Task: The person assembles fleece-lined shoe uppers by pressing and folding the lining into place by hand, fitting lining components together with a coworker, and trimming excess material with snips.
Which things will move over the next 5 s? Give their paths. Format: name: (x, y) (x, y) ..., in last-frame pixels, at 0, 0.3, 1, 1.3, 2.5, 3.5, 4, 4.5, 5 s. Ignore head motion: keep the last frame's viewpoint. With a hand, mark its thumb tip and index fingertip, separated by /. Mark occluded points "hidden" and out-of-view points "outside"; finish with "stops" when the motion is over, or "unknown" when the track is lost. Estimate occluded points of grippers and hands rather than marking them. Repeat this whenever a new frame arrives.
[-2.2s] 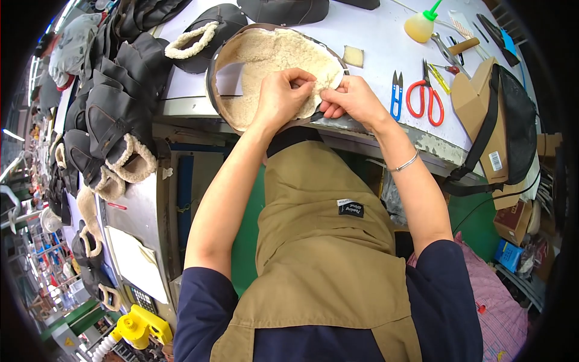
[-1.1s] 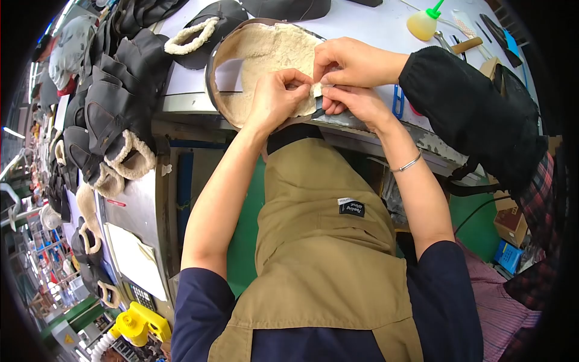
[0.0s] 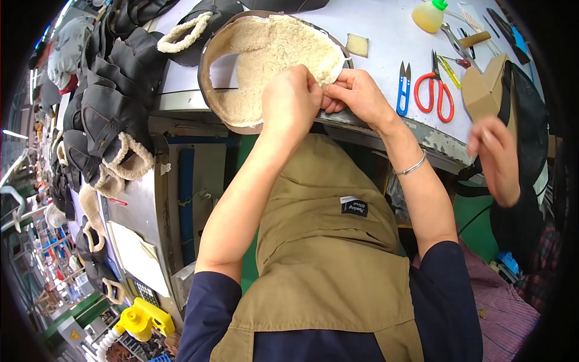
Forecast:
open black shoe upper with fleece lining: (271, 65) (272, 66) (272, 68) (273, 65) (256, 61) (282, 213) (443, 167) (496, 181) hidden
left hand: (312, 86)/(308, 85) (310, 84)/(307, 87) (319, 110)/(320, 78) (318, 112)/(327, 84) (269, 79)/(302, 59) (295, 157)/(294, 134) unknown
right hand: (325, 87)/(321, 94) (325, 86)/(323, 94) (342, 87)/(342, 100) (354, 64)/(347, 58) (350, 68)/(356, 24) (322, 80)/(342, 100) (529, 116)/(507, 112) unknown

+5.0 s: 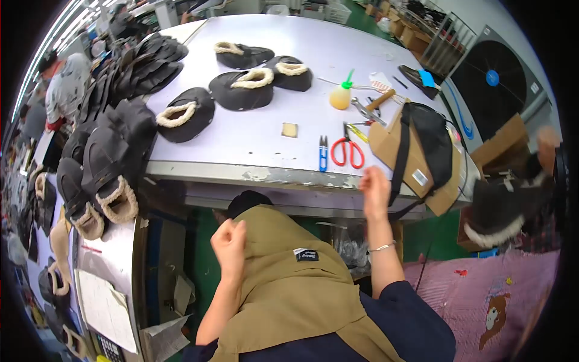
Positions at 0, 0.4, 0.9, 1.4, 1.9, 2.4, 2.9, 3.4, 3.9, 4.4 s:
black shoe upper with fleece collar: (242, 89) (242, 89) (240, 89) (257, 135) (258, 136) (258, 138) stops
left hand: (242, 223)/(232, 240) (239, 160)/(232, 154) (231, 157)/(225, 142) (232, 162)/(228, 154) (254, 152)/(253, 152) (241, 162)/(243, 170) (251, 149)/(252, 152) (211, 238)/(218, 249) (241, 320)/(243, 322) (223, 302)/(218, 297)
right hand: (372, 166)/(365, 171) (250, 148)/(249, 150) (262, 89)/(262, 83) (265, 153)/(272, 147) (267, 161)/(270, 154) (268, 161)/(270, 153) (267, 161)/(270, 153) (237, 207)/(233, 208) (239, 240)/(238, 241) (240, 240)/(241, 240)

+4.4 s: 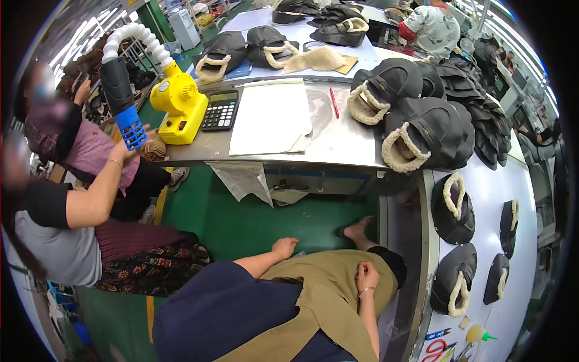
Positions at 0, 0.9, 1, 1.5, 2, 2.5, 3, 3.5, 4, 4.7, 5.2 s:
beige fleece lining piece: (315, 60) (326, 61) (328, 64) (318, 90) (296, 93) (293, 93) (295, 94) (318, 50) (315, 66) stops
left hand: (293, 246)/(298, 240) (321, 56)/(313, 47) (324, 60)/(315, 53) (316, 80)/(317, 80) (286, 79)/(290, 75) (268, 98)/(272, 102) (296, 93)/(286, 89) (311, 41)/(312, 45) (277, 40)/(278, 33) (344, 255)/(344, 252) (345, 256)/(343, 256)
right hand: (361, 265)/(360, 266) (356, 146)/(357, 142) (356, 148)/(357, 142) (357, 149)/(356, 144) (355, 149)/(354, 142) (355, 151)/(353, 143) (355, 151)/(354, 143) (355, 151)/(355, 145) (356, 148)/(356, 144) (346, 254)/(342, 252) (346, 255)/(344, 254)

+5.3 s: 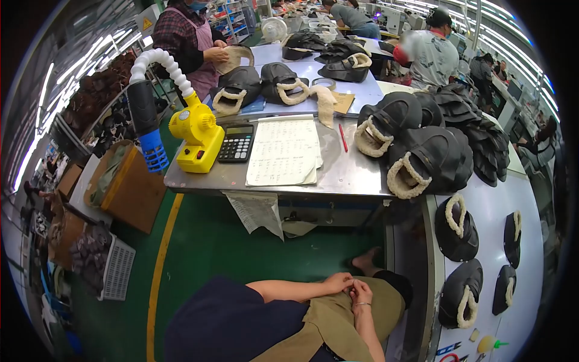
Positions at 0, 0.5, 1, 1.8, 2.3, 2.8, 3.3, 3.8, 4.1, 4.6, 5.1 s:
black shoe upper with fleece collar: (460, 294) (460, 294) (460, 294) (460, 294) (460, 294) (460, 294) (460, 294) (460, 294) (460, 294) (465, 293) (461, 281)
left hand: (355, 281)/(352, 282) (358, 284)/(354, 286) (349, 276)/(346, 281) (343, 279)/(341, 278) (389, 286)/(391, 285) (436, 307)/(433, 315) (445, 345)/(442, 355) (435, 348)/outside (442, 357)/outside (445, 280)/(456, 286) (454, 272)/(458, 276)
right hand: (356, 280)/(355, 280) (360, 279)/(356, 284) (360, 276)/(356, 282) (360, 280)/(359, 276) (365, 286)/(364, 286) (459, 326)/(467, 322) (450, 326)/(465, 322) (450, 326)/(465, 322) (450, 326)/(465, 322) (462, 309)/(463, 315) (459, 319)/(459, 314)

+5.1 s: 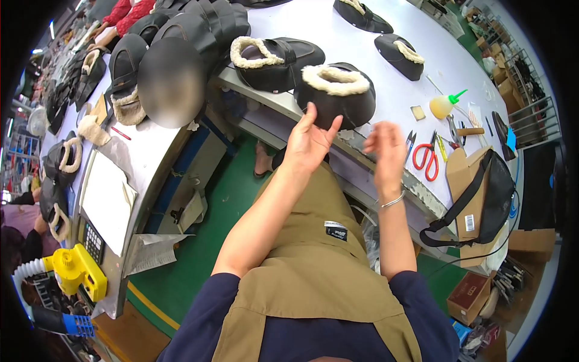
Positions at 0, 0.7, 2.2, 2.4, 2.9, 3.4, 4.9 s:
black shoe upper with fleece collar: (335, 95) (317, 107) (365, 96) stops
left hand: (309, 101)/(320, 97) (273, 132)/(284, 126) (245, 98)/(247, 100) (235, 72)/(240, 80) (246, 78)/(248, 80) (232, 129)/(236, 137) outside/(222, 352)
right hand: (377, 126)/(373, 122) (351, 100)/(342, 99) (327, 120)/(324, 120) (320, 118)/(318, 118) (274, 78)/(271, 67) (269, 80)/(265, 61) (303, 102)/(299, 100)

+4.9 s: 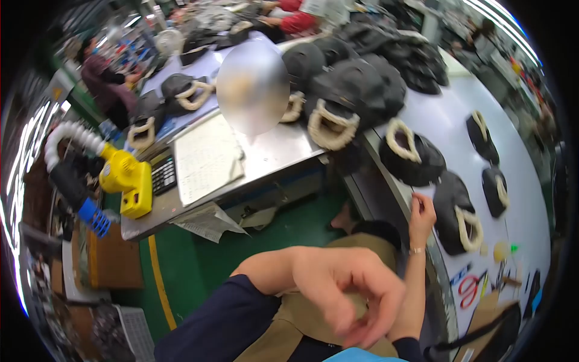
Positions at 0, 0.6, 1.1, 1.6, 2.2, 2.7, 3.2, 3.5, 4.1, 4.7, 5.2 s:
black shoe upper with fleece collar: (412, 155) (413, 157) (412, 167) (412, 168) (412, 170) (417, 177) (424, 185) (425, 185) (426, 185) (420, 180) (413, 175)
blue thread snips: (460, 274) (460, 274) (460, 274) (460, 274) (460, 274) (460, 274) (460, 274) (460, 274) (460, 274) (464, 267) (480, 269)
left hand: (341, 343)/(353, 341) (389, 184)/(388, 180) (400, 182)/(393, 179) (393, 183)/(395, 180) (375, 205)/(375, 191) (404, 205)/(404, 194) (416, 212)/(414, 198) (415, 213)/(415, 200) (419, 213)/(418, 201) (402, 205)/(406, 207) (409, 202)/(410, 203)
right hand: (417, 198)/(415, 195) (407, 167)/(409, 161) (409, 179)/(410, 175) (404, 181)/(404, 174) (415, 189)/(416, 189) (418, 201)/(417, 202) (430, 217)/(432, 217) (424, 214)/(424, 215) (414, 226)/(412, 228) (460, 273)/(467, 272) (482, 270)/(484, 263)

